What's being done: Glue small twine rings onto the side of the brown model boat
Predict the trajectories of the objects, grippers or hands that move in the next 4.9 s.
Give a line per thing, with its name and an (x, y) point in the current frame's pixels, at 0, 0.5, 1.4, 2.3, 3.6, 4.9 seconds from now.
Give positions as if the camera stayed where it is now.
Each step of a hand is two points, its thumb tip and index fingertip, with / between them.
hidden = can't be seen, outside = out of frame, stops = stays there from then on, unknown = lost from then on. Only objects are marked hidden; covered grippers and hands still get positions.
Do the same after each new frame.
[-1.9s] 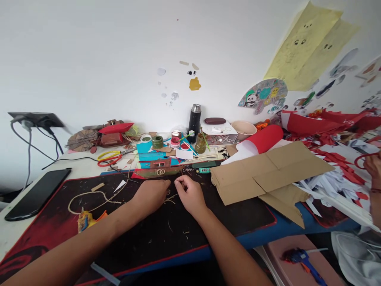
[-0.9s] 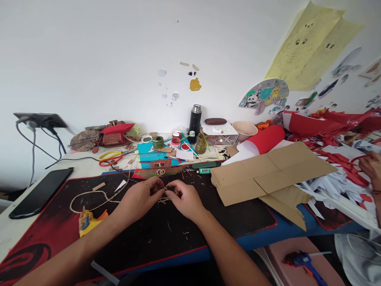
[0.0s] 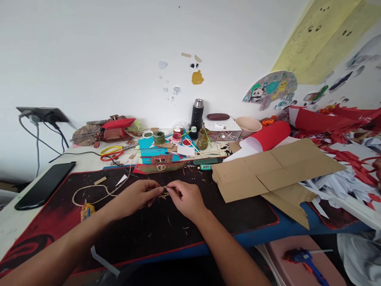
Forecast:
small twine ring: (166, 188) (164, 189) (166, 187) (167, 187) (167, 187) (116, 182)
left hand: (168, 189)/(158, 199) (170, 186)/(158, 196) (168, 185)/(165, 191) (166, 187)/(164, 191) (167, 186)/(164, 191) (122, 183)/(118, 188)

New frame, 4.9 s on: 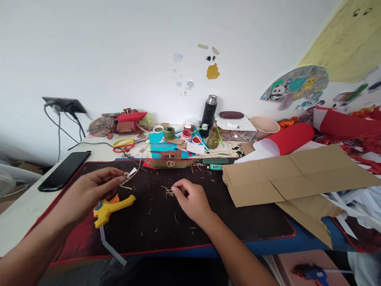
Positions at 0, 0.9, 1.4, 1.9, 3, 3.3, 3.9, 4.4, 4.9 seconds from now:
small twine ring: (127, 175) (98, 189) (82, 198) (112, 201) (105, 197) (84, 186) (91, 176) (93, 180) (93, 181)
yellow hot glue gun: (106, 210) (78, 207) (87, 167) (85, 166) (90, 162) (64, 162) (82, 153) (95, 156) (100, 158)
right hand: (173, 188)/(171, 191) (113, 212)/(119, 200) (117, 178)/(126, 180) (107, 186)/(120, 178) (113, 174)/(121, 184) (112, 175)/(117, 186) (114, 174)/(119, 195) (114, 178)/(121, 199) (115, 180)/(123, 201)

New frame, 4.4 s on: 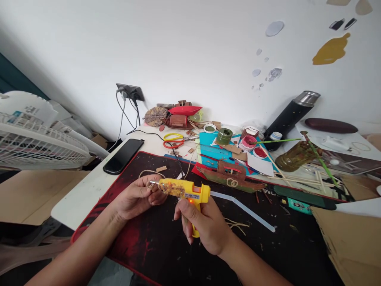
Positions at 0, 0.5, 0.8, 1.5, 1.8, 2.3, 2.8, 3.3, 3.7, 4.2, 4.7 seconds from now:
right hand: (178, 198)/(176, 219) (177, 198)/(176, 220) (177, 198)/(177, 220) (177, 199)/(178, 221) (177, 199)/(178, 221) (177, 199)/(179, 222) (177, 199)/(180, 222) (177, 200)/(181, 224) (176, 200)/(181, 223) (179, 199)/(181, 220) (176, 204)/(180, 227)

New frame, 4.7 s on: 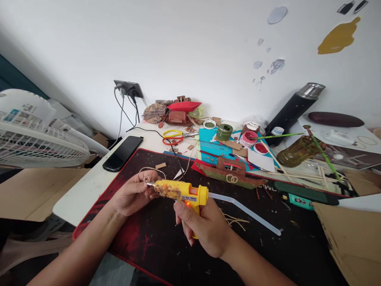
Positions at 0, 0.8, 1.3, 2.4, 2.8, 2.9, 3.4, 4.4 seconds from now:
small twine ring: (147, 182) (146, 182) (146, 183) (146, 182) (149, 183) (149, 183) (112, 163) (191, 175)
yellow hot glue gun: (185, 194) (185, 195) (185, 195) (185, 195) (187, 194) (187, 193) (170, 204) (149, 208)
left hand: (149, 186)/(150, 185) (148, 188)/(149, 186) (148, 186)/(148, 185) (150, 187)/(148, 188) (150, 188)/(151, 188) (152, 188)/(154, 187) (115, 164)/(114, 170) (188, 175)/(183, 178)
right hand: (173, 200)/(179, 223) (173, 201)/(180, 225) (172, 201)/(180, 224) (172, 201)/(180, 224) (173, 201)/(179, 224) (174, 200)/(178, 223) (159, 213)/(171, 217) (195, 208)/(196, 214)

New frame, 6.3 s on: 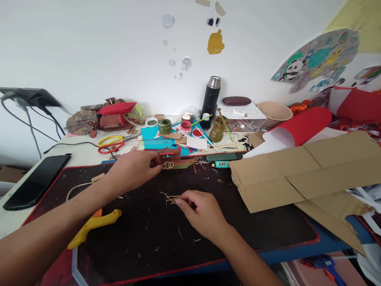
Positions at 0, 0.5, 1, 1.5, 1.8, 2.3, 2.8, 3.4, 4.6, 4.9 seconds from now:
left hand: (158, 164)/(155, 167) (158, 164)/(156, 165) (159, 164)/(156, 165) (160, 163)/(158, 162) (160, 163)/(159, 162) (160, 163)/(160, 160) (159, 163)/(157, 164) (161, 163)/(168, 153) (153, 159)/(155, 155) (147, 160)/(150, 157)

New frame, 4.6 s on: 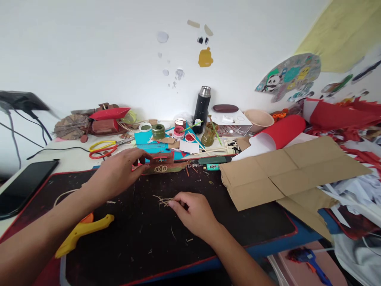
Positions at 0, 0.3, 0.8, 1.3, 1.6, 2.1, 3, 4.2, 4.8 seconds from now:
brown model boat: (162, 165) (162, 165) (162, 165) (162, 165) (162, 165) (162, 165) (162, 164) (162, 170) (162, 174)
left hand: (147, 163)/(149, 159) (142, 163)/(144, 161) (144, 172)/(143, 170) (158, 166)/(150, 162) (159, 165)/(151, 160) (160, 163)/(153, 159) (140, 173)/(141, 162) (154, 186)/(154, 182) (157, 190)/(158, 183)
right hand: (169, 202)/(171, 209) (171, 200)/(173, 209) (171, 200)/(173, 208) (170, 200)/(173, 209) (170, 201)/(173, 209) (170, 200)/(173, 209) (171, 199)/(173, 207) (169, 149)/(173, 140) (167, 149)/(171, 139)

